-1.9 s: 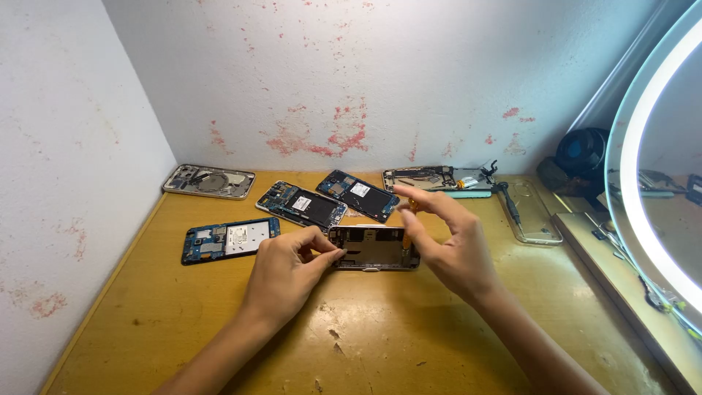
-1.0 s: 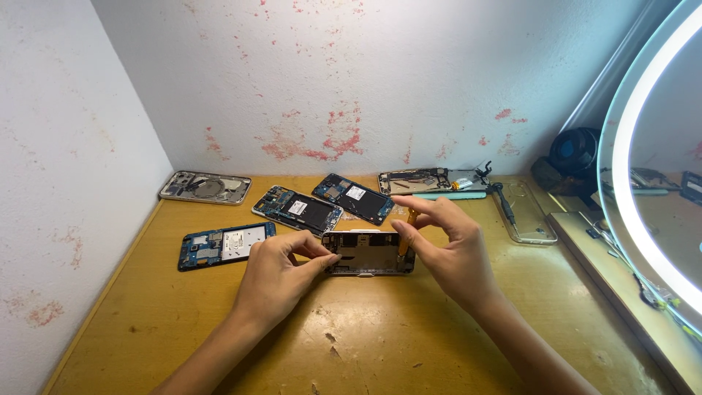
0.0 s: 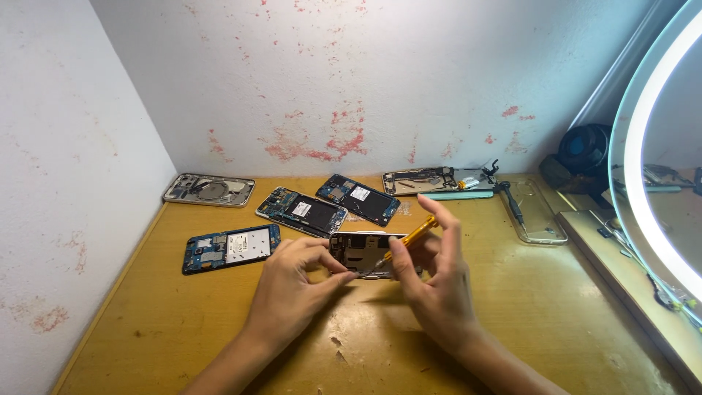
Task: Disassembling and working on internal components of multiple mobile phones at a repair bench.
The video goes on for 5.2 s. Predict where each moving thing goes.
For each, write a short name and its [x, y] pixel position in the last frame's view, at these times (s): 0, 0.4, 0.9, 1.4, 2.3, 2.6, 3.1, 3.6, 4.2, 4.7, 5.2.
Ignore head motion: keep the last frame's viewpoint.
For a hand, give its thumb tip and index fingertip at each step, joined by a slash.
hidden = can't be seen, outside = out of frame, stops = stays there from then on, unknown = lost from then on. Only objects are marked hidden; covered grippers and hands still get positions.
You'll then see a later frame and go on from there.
orange precision screwdriver: [406, 241] [390, 248] [387, 251] [385, 253] [388, 252] [404, 239] [413, 231] stops
left hand: [349, 278]/[339, 269] [359, 291]/[342, 282] [360, 290]/[340, 284] [360, 291]/[338, 285] [361, 290]/[336, 284] [363, 293]/[337, 285] [340, 260]/[324, 263] stops
right hand: [396, 244]/[424, 199] [379, 257]/[402, 209] [374, 262]/[396, 216] [373, 266]/[392, 222] [375, 262]/[396, 220] [390, 245]/[414, 205] [399, 238]/[410, 192] [400, 239]/[407, 195] [399, 238]/[408, 194] [400, 237]/[408, 194] [402, 231]/[405, 195]

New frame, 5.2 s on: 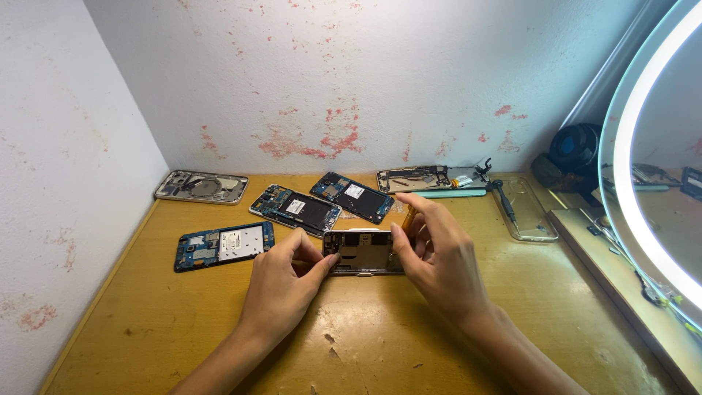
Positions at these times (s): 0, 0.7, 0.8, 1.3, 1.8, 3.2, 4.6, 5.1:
orange precision screwdriver: [406, 225] [402, 236] [401, 236] [393, 231] [391, 233] [399, 226] [392, 234] [397, 233]
right hand: [395, 229]/[398, 193] [403, 218]/[404, 191] [403, 218]/[404, 191] [396, 211]/[385, 182] [385, 220]/[382, 189] [390, 234]/[394, 194] [389, 218]/[383, 191] [392, 219]/[391, 192]

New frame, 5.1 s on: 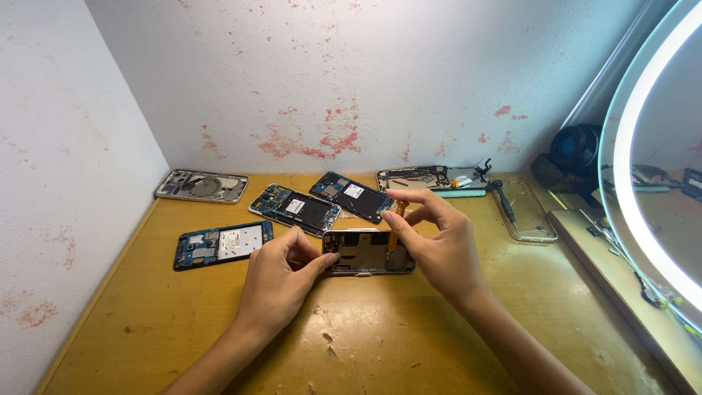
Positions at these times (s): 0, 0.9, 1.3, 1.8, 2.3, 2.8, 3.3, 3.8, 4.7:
orange precision screwdriver: [395, 233] [394, 233] [382, 246] [380, 252] [378, 254] [380, 253] [379, 253] [379, 252] [394, 225]
left hand: [332, 257]/[317, 263] [340, 267]/[325, 265] [348, 284]/[335, 274] [349, 282]/[334, 276] [347, 283]/[334, 274] [348, 280]/[335, 274] [349, 281]/[338, 271] [351, 281]/[333, 275] [331, 255]/[315, 263]
right hand: [390, 218]/[389, 191] [379, 243]/[401, 189] [366, 257]/[389, 209] [364, 263]/[380, 216] [362, 264]/[379, 219] [363, 264]/[380, 219] [362, 264]/[377, 219] [364, 264]/[381, 218] [384, 235]/[392, 190]

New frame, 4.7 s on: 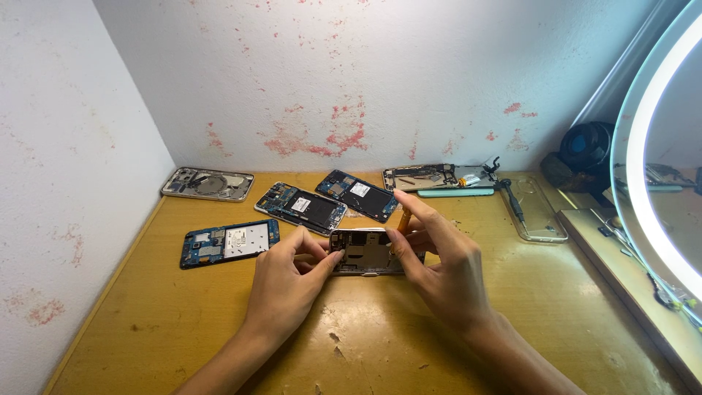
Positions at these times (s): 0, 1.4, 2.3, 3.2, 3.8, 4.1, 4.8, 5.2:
orange precision screwdriver: [403, 225] [393, 232] [381, 239] [372, 250] [373, 251] [370, 252] [383, 236] [395, 228]
left hand: [338, 254]/[322, 262] [338, 255]/[322, 262] [352, 277]/[339, 272] [352, 276]/[339, 272] [352, 276]/[339, 272] [352, 274]/[340, 271] [355, 277]/[347, 264] [334, 250]/[328, 243]
right hand: [392, 235]/[401, 189] [386, 220]/[384, 192] [371, 252]/[390, 197] [363, 266]/[376, 216] [365, 267]/[377, 219] [363, 268]/[372, 223] [372, 246]/[394, 191] [383, 238]/[393, 191]

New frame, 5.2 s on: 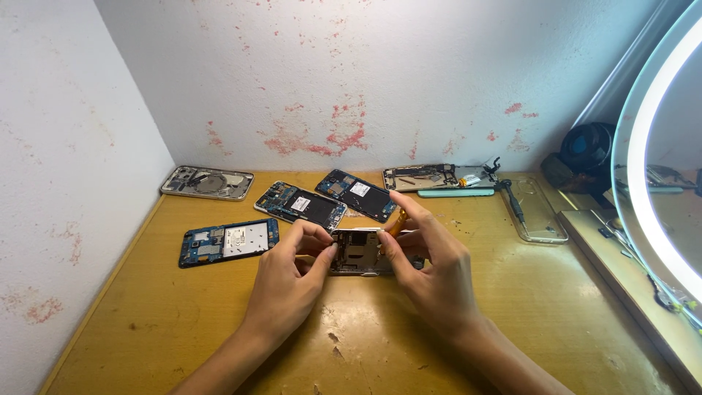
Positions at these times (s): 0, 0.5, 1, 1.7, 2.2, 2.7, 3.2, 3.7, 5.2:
orange precision screwdriver: [395, 228] [395, 229] [380, 237] [379, 236] [389, 226] [504, 181] [539, 194] [534, 191] [389, 244]
left hand: [334, 249]/[328, 243] [333, 249]/[330, 249] [332, 251]/[330, 249] [331, 251]/[332, 248] [331, 251]/[335, 251] [329, 255]/[337, 252] [328, 255]/[336, 253] [332, 257]/[337, 255] [359, 289]/[351, 277]
right hand: [383, 238]/[393, 190] [381, 238]/[391, 190] [373, 225]/[370, 198] [367, 228]/[365, 199] [378, 228]/[380, 198] [510, 163]/[524, 136] [537, 185]/[550, 160] [532, 184]/[542, 161] [390, 235]/[399, 199]

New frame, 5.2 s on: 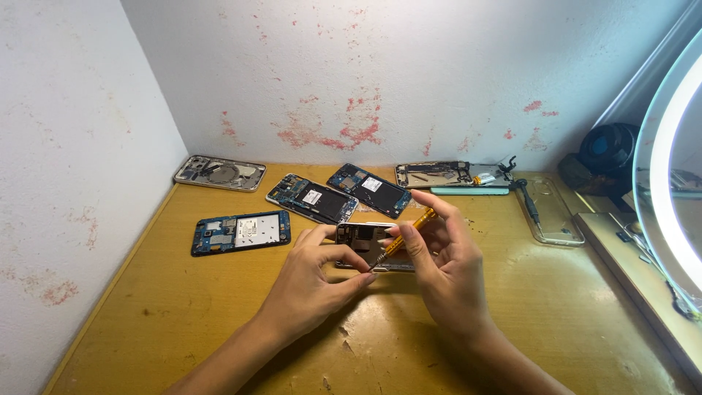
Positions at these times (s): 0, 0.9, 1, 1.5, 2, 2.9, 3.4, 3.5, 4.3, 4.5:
orange precision screwdriver: [403, 238] [400, 242] [400, 242] [397, 245] [397, 245] [401, 233] [399, 234] [398, 234] [384, 236] [373, 233]
left hand: [370, 282]/[362, 270] [369, 285]/[359, 270] [369, 284]/[359, 270] [365, 283]/[357, 272] [368, 283]/[356, 271] [357, 264]/[352, 259] stops
right hand: [404, 229]/[413, 192] [398, 238]/[408, 201] [397, 237]/[407, 202] [393, 244]/[402, 210] [395, 243]/[404, 209] [397, 229]/[402, 195] [392, 232]/[399, 197] [392, 232]/[398, 197] [387, 220]/[382, 187] [369, 214]/[357, 186]

